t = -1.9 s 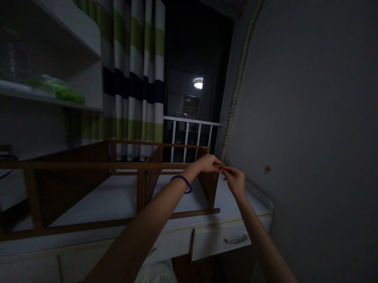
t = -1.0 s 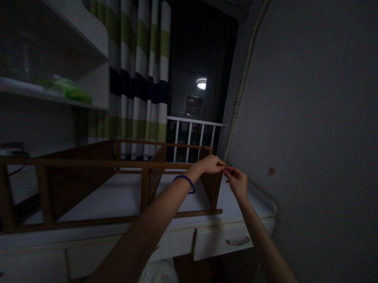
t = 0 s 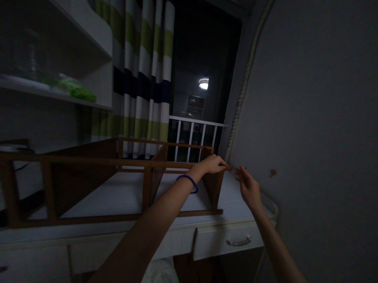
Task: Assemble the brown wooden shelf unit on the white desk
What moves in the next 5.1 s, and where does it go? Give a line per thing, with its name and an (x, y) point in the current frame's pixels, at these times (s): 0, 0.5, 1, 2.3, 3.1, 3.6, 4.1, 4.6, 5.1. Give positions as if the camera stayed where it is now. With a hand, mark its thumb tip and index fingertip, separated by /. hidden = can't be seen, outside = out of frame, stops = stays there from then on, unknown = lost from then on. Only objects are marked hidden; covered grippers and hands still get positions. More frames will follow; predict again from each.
small metal hex key: (235, 168) (231, 172) (228, 172) (230, 178) (228, 179) (225, 178) (226, 172) (233, 165) (234, 166)
right hand: (240, 178)/(239, 167) (234, 175)/(232, 174) (230, 174)/(229, 174) (230, 173)/(228, 176) (228, 173)/(228, 173) (227, 176)/(226, 172) (229, 172)/(225, 171) (230, 170)/(237, 162) (234, 169)/(239, 164)

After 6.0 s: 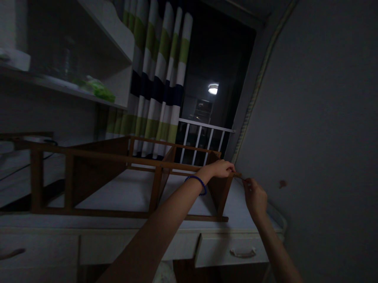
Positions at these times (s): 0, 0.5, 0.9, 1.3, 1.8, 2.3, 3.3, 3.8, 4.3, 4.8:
small metal hex key: (241, 178) (239, 180) (235, 181) (232, 180) (240, 176) stops
right hand: (245, 181)/(245, 183) (240, 187)/(237, 187) (236, 191)/(231, 186) (232, 183)/(230, 182) (244, 180)/(244, 179) (246, 172)/(247, 175) (244, 170)/(245, 174) (243, 168)/(244, 170) (242, 167)/(246, 168) (243, 173)/(244, 176)

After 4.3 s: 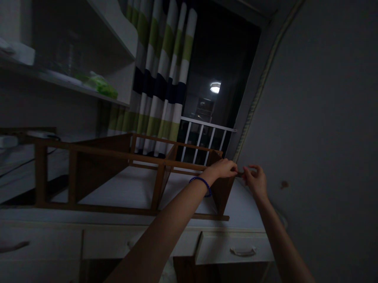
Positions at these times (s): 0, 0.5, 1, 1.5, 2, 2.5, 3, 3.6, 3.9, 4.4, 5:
small metal hex key: (242, 173) (241, 175) (240, 179) (239, 180) (236, 181) (234, 180) (237, 174) (243, 171) (242, 174) (240, 180) (235, 180)
right hand: (245, 167)/(248, 167) (245, 172)/(246, 175) (241, 182)/(241, 180) (239, 183)/(240, 180) (236, 185)/(232, 180) (235, 181)/(233, 177) (238, 177)/(238, 174) (243, 173)/(249, 167) (247, 175)/(245, 173) (240, 187)/(240, 182) (232, 187)/(231, 183)

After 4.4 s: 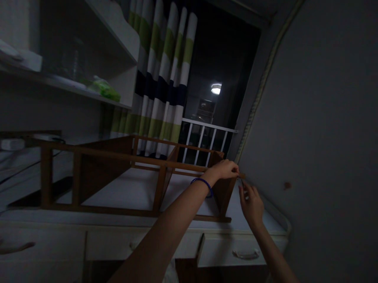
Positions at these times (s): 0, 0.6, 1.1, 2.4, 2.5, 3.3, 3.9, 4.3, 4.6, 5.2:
small metal hex key: (242, 181) (237, 181) (235, 180) (240, 171) (241, 171) (240, 181) (235, 181) (234, 178) (236, 174) (243, 178)
right hand: (241, 188)/(242, 183) (233, 189)/(232, 184) (234, 188)/(232, 180) (239, 182)/(238, 172) (240, 181)/(239, 172) (240, 187)/(239, 188) (231, 191)/(230, 184) (235, 186)/(233, 180) (238, 183)/(234, 176) (246, 184)/(243, 177)

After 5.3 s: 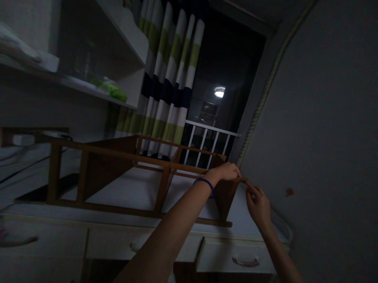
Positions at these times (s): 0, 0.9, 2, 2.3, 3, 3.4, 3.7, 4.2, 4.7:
small metal hex key: (246, 183) (239, 189) hidden hidden hidden hidden (244, 179) stops
left hand: (235, 175)/(241, 178) (238, 177)/(241, 179) (241, 177)/(240, 180) (241, 176)/(240, 180) (241, 172)/(237, 178) (244, 173)/(238, 179) (242, 178)/(239, 181) stops
right hand: (248, 191)/(245, 183) (238, 195)/(237, 191) (233, 188)/(237, 187) (232, 190)/(237, 187) (237, 180)/(236, 180) (239, 176)/(242, 186) (243, 175)/(247, 185) (245, 180)/(248, 186) (247, 181)/(246, 185)

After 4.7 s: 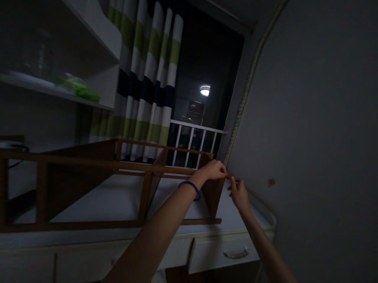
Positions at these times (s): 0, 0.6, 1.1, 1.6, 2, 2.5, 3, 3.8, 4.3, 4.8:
small metal hex key: (229, 176) (227, 179) (227, 180) (226, 184) (225, 186) (225, 181) (226, 180) (228, 177) (228, 177) (234, 177)
left hand: (226, 175)/(226, 175) (225, 175)/(226, 176) (224, 175)/(226, 177) (222, 181)/(225, 179) (224, 182)/(225, 177) (224, 177)/(226, 178) (226, 172)/(225, 178) (233, 170)/(223, 180) (222, 177)/(227, 177) (225, 178)/(228, 177)
right hand: (232, 178)/(232, 181) (231, 182)/(228, 176) (229, 184)/(230, 178) (228, 184)/(230, 181) (229, 185)/(230, 182) (227, 185)/(228, 181) (227, 182)/(229, 183) (229, 176)/(231, 185) (230, 176)/(231, 184) (231, 177)/(239, 173)

